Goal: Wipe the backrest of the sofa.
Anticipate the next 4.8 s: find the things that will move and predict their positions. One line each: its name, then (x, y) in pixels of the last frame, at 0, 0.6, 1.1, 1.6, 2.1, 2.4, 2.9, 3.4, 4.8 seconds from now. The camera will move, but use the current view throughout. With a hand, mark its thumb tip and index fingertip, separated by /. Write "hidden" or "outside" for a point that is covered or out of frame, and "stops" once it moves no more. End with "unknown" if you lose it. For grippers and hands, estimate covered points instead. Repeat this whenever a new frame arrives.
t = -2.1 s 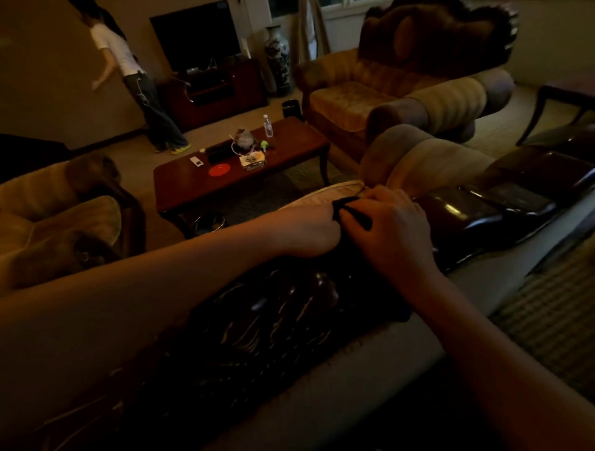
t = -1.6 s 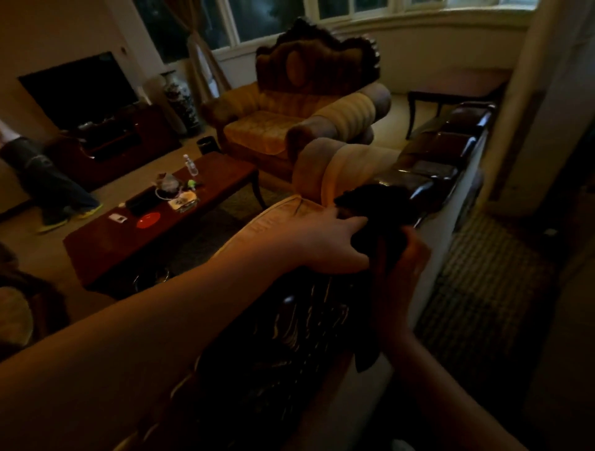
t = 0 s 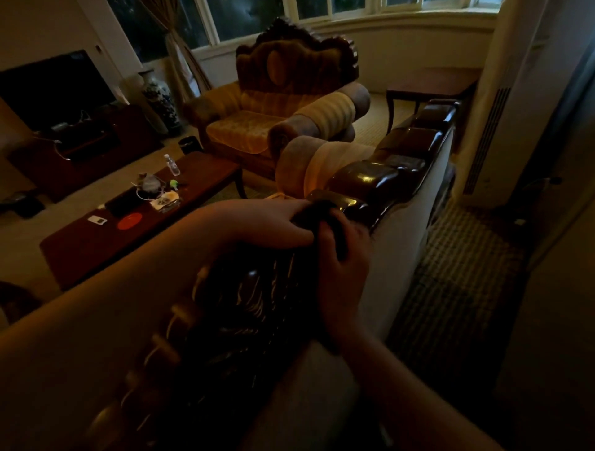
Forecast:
dark cleaning cloth: (325, 232) (290, 239) (254, 246) (254, 251) (183, 284) (169, 301) (126, 332) (100, 349) (200, 247)
left hand: (322, 237)/(328, 212) (202, 214)/(202, 238) unknown

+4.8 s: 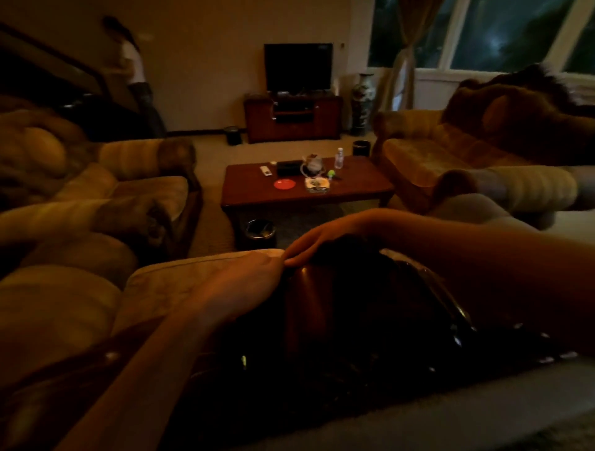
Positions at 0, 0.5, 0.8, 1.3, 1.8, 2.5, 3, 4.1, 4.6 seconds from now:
dark cleaning cloth: (351, 256) (330, 269) (318, 277) (297, 290) (302, 306) (334, 278) (296, 294) (424, 274) (359, 257)
left hand: (280, 258)/(286, 264) (294, 258)/(279, 274) (292, 261)/(289, 282) (324, 249)/(321, 275) (344, 238)/(298, 259) (344, 237)/(296, 257) (337, 241)/(307, 272) (383, 246)/(348, 268) (316, 235)/(323, 237)

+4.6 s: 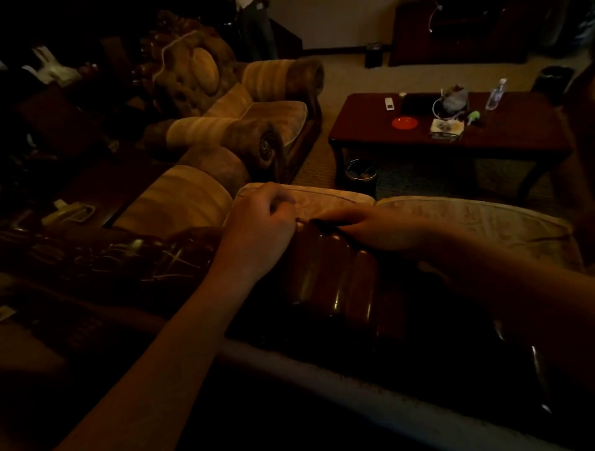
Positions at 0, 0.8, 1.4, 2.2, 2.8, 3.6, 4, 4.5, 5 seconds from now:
dark cleaning cloth: (339, 229) (372, 243) (375, 268) (257, 351) (277, 357) (222, 337) (259, 354) (183, 333) (196, 333)
left hand: (288, 196)/(300, 199) (348, 219)/(323, 243) (341, 218)/(330, 243) (219, 296)/(243, 260) (210, 281)/(242, 261) (206, 258)/(224, 262) (199, 256)/(219, 258) (200, 255)/(219, 260) (206, 254)/(228, 260)
right hand: (321, 232)/(299, 232) (368, 236)/(345, 234) (371, 261)/(392, 232) (244, 326)/(259, 337) (277, 330)/(308, 333) (219, 312)/(230, 308) (264, 334)/(289, 334) (180, 299)/(203, 299) (196, 302)/(210, 300)

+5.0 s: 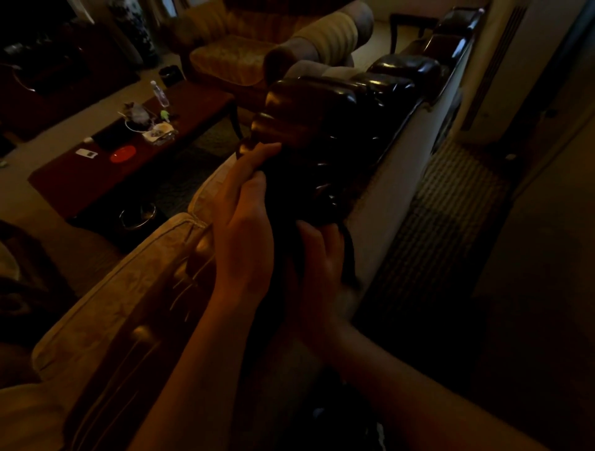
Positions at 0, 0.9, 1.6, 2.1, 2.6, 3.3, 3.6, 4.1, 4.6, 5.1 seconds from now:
dark cleaning cloth: (321, 251) (350, 151) (279, 170) (260, 217) (188, 276) (194, 290) (237, 272) (310, 223) (325, 247) (329, 245)
left hand: (258, 171)/(282, 147) (257, 173)/(279, 143) (180, 189)/(190, 167) (156, 269)/(171, 273) (146, 273)/(158, 286) (144, 280)/(157, 295) (147, 280)/(160, 294) (141, 254)/(144, 249) (213, 204)/(237, 213) (208, 210)/(233, 219)
right hand: (285, 247)/(291, 226) (334, 135)/(354, 112) (225, 153)/(229, 135) (168, 177)/(184, 171) (145, 293)/(129, 270) (161, 286)/(159, 262) (151, 235)/(162, 219) (297, 213)/(309, 195) (316, 238)/(329, 221) (341, 213)/(348, 198)

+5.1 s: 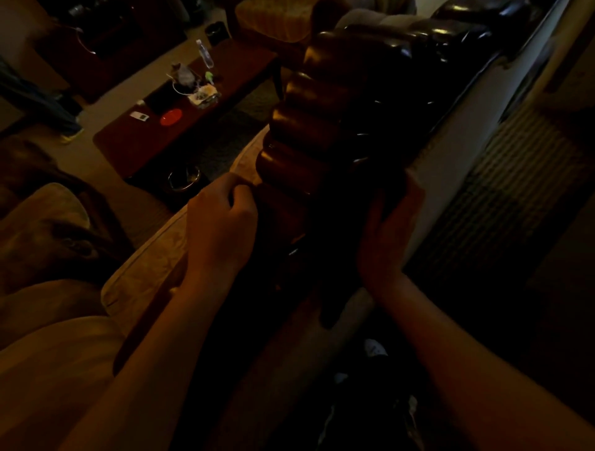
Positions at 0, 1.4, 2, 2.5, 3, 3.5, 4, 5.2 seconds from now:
dark cleaning cloth: (363, 223) (437, 79) outside (241, 147) (319, 101) (326, 69) (283, 75) (324, 117)
left hand: (239, 180)/(263, 191) (391, 18)/(374, 27) outside (252, 121)/(261, 109) (316, 121)/(325, 99) (334, 73)/(340, 61) (283, 109)/(280, 64) (320, 134)/(328, 125)
right hand: (380, 190)/(390, 173) (466, 14)/(476, 3) outside (259, 48)/(267, 51) (275, 26)/(303, 8) outside/(315, 9) outside/(336, 1) outside/(338, 13)

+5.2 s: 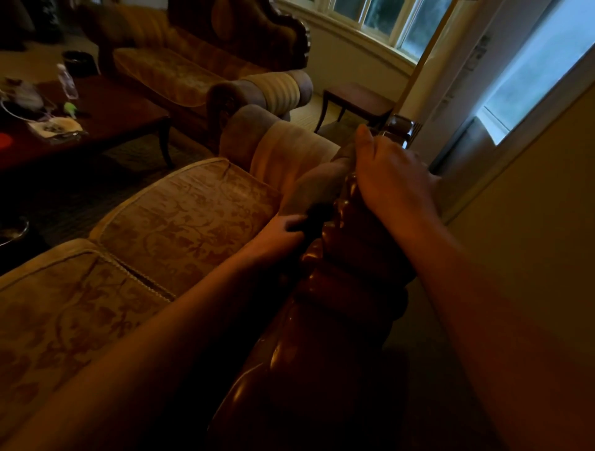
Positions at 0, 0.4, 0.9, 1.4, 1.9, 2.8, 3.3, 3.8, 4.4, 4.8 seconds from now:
dark cleaning cloth: (314, 221) (306, 230) (295, 242) (276, 261) (247, 362) (209, 345) (233, 312) (287, 390) (401, 353) (400, 331)
left hand: (307, 236)/(319, 230) (371, 156)/(375, 151) (282, 279)/(305, 250) (299, 254)/(307, 238) (237, 366)/(245, 324) outside outside outside/(163, 425) (372, 393)/(371, 317) (342, 373)/(324, 309)
right hand: (365, 125)/(359, 152) (371, 130)/(376, 122) (370, 117)/(373, 119) (356, 133)/(352, 134) (177, 345)/(181, 337) (201, 353)/(194, 347) (234, 311)/(235, 299) (283, 410)/(276, 340) (384, 358)/(373, 341) (404, 321)/(400, 309)

